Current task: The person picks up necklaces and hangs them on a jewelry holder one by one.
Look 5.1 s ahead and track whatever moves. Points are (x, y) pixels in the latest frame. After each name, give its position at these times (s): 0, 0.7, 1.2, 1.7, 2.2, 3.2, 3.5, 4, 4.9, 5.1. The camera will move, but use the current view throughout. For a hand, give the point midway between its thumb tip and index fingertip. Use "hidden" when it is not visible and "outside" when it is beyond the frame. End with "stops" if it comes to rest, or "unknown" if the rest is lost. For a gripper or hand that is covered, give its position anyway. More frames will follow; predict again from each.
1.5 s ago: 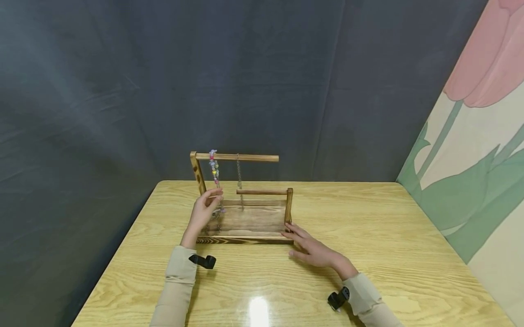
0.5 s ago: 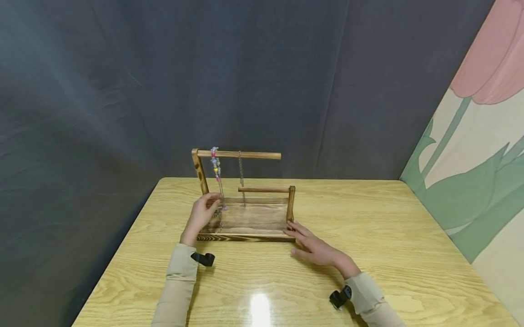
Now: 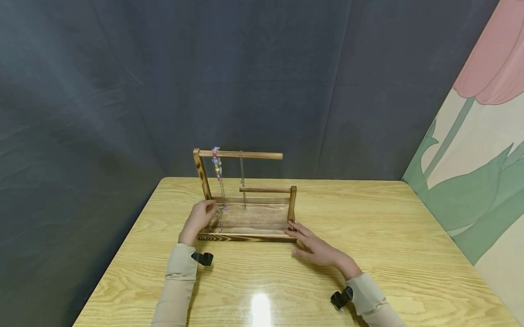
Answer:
left hand: (223, 204) (224, 216) (224, 218) (225, 219) (223, 215) (223, 214) (228, 211) (228, 206) (230, 199) (232, 199)

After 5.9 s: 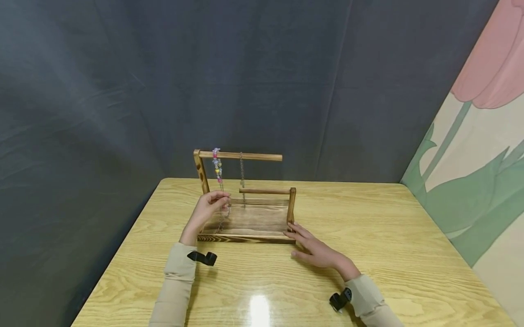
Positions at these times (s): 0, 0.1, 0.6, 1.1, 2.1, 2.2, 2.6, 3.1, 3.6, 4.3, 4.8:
thin chain necklace with a small silver charm: (224, 213) (225, 213) (225, 209) (225, 207) (229, 201) (229, 200) (230, 197) (233, 193) (235, 190) (241, 188) (244, 188)
left hand: (235, 196) (235, 196) (233, 190) (233, 188) (236, 180) (237, 179) (237, 175) (240, 171) (243, 168) (249, 167) (252, 169)

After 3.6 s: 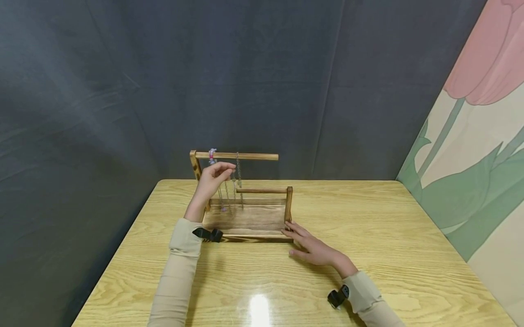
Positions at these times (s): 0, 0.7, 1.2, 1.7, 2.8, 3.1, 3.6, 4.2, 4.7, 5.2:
thin chain necklace with a small silver charm: (232, 191) (238, 188) (241, 189) (243, 189) (250, 189) (253, 188) (257, 188) (261, 187) (265, 186) (269, 184)
left hand: (239, 168) (246, 167) (249, 169) (250, 170) (259, 170) (261, 170) (266, 169) (271, 168) (274, 166) (277, 165)

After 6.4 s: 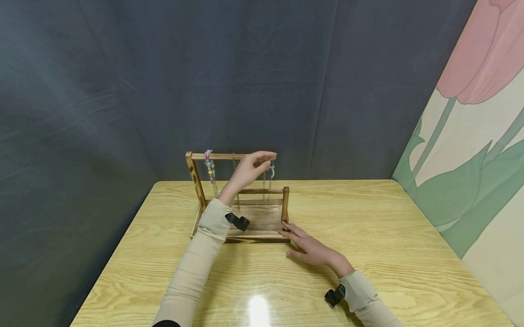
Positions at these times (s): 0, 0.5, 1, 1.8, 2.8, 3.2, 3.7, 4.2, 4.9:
left hand: (279, 159) (282, 155) (279, 152) (273, 153) (269, 159) (269, 163) (268, 166) (266, 170) (261, 178)

